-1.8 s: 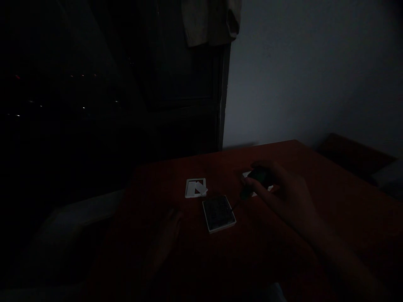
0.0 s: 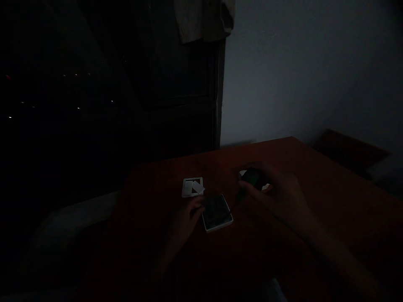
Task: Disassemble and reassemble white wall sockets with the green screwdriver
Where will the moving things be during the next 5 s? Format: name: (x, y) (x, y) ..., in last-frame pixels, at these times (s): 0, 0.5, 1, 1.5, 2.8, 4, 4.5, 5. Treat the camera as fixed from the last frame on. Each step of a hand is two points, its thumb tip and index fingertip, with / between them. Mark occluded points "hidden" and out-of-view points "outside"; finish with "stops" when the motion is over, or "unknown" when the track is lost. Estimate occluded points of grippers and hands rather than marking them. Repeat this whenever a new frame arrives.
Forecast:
green and black screwdriver: (242, 192) (242, 193) (242, 193) (241, 193) (227, 188) (211, 188) (210, 193) (209, 186)
left hand: (201, 207)/(206, 203) (204, 210)/(208, 209) (206, 211)/(211, 211) (206, 212)/(212, 211) (207, 214)/(211, 212) (205, 214)/(210, 211) (215, 228)/(207, 198) (215, 231)/(208, 197)
right hand: (242, 184)/(243, 170) (242, 183)/(243, 170) (241, 184)/(243, 170) (241, 184)/(242, 171) (222, 187)/(225, 175) (210, 192)/(204, 174) (213, 192)/(200, 168) (209, 189)/(201, 167)

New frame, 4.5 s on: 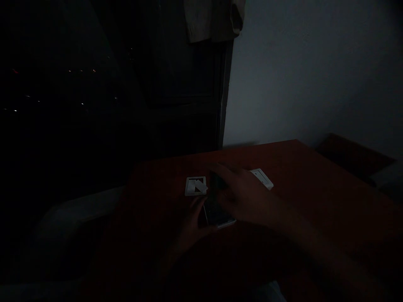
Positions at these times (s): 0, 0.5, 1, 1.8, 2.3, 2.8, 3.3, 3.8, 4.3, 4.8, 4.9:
green and black screwdriver: (213, 191) (212, 184) (213, 186) (213, 186) (213, 185) (212, 188) (213, 184) stops
right hand: (215, 190)/(204, 167) (212, 187)/(205, 165) (208, 188)/(203, 167) stops

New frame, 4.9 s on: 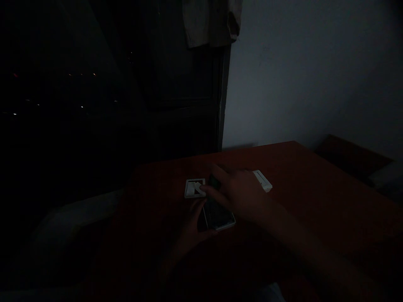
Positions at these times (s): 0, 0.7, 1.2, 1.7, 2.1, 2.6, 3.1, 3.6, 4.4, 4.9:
green and black screwdriver: (213, 186) (212, 186) (211, 186) (210, 185) (212, 186) (211, 184) (210, 185) (223, 184) (230, 189) (233, 189)
left hand: (214, 231)/(208, 199) (214, 230)/(209, 199) (214, 230)/(208, 199) (215, 231)/(209, 198) (214, 230)/(208, 199) (213, 230)/(208, 199) (215, 231)/(209, 199) (214, 231)/(209, 199) (198, 205)/(197, 193) (194, 196)/(196, 182)
right hand: (209, 188)/(204, 168) (206, 187)/(204, 167) (205, 189)/(202, 168) (206, 190)/(201, 167) (203, 186)/(209, 173) (202, 187)/(208, 174) (203, 191)/(207, 177) (217, 184)/(223, 177) (231, 191)/(230, 197) (235, 190)/(231, 199)

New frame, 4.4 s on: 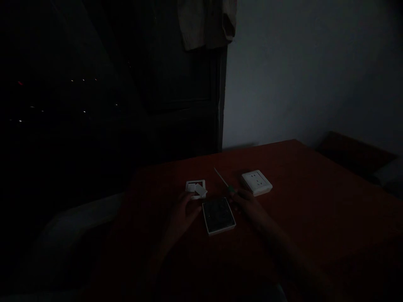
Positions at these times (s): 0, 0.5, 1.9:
small white rectangular socket panel: (200, 190) (201, 190) (211, 198)
left hand: (199, 207)/(197, 194) (194, 198)/(197, 184) (214, 211)/(210, 191)

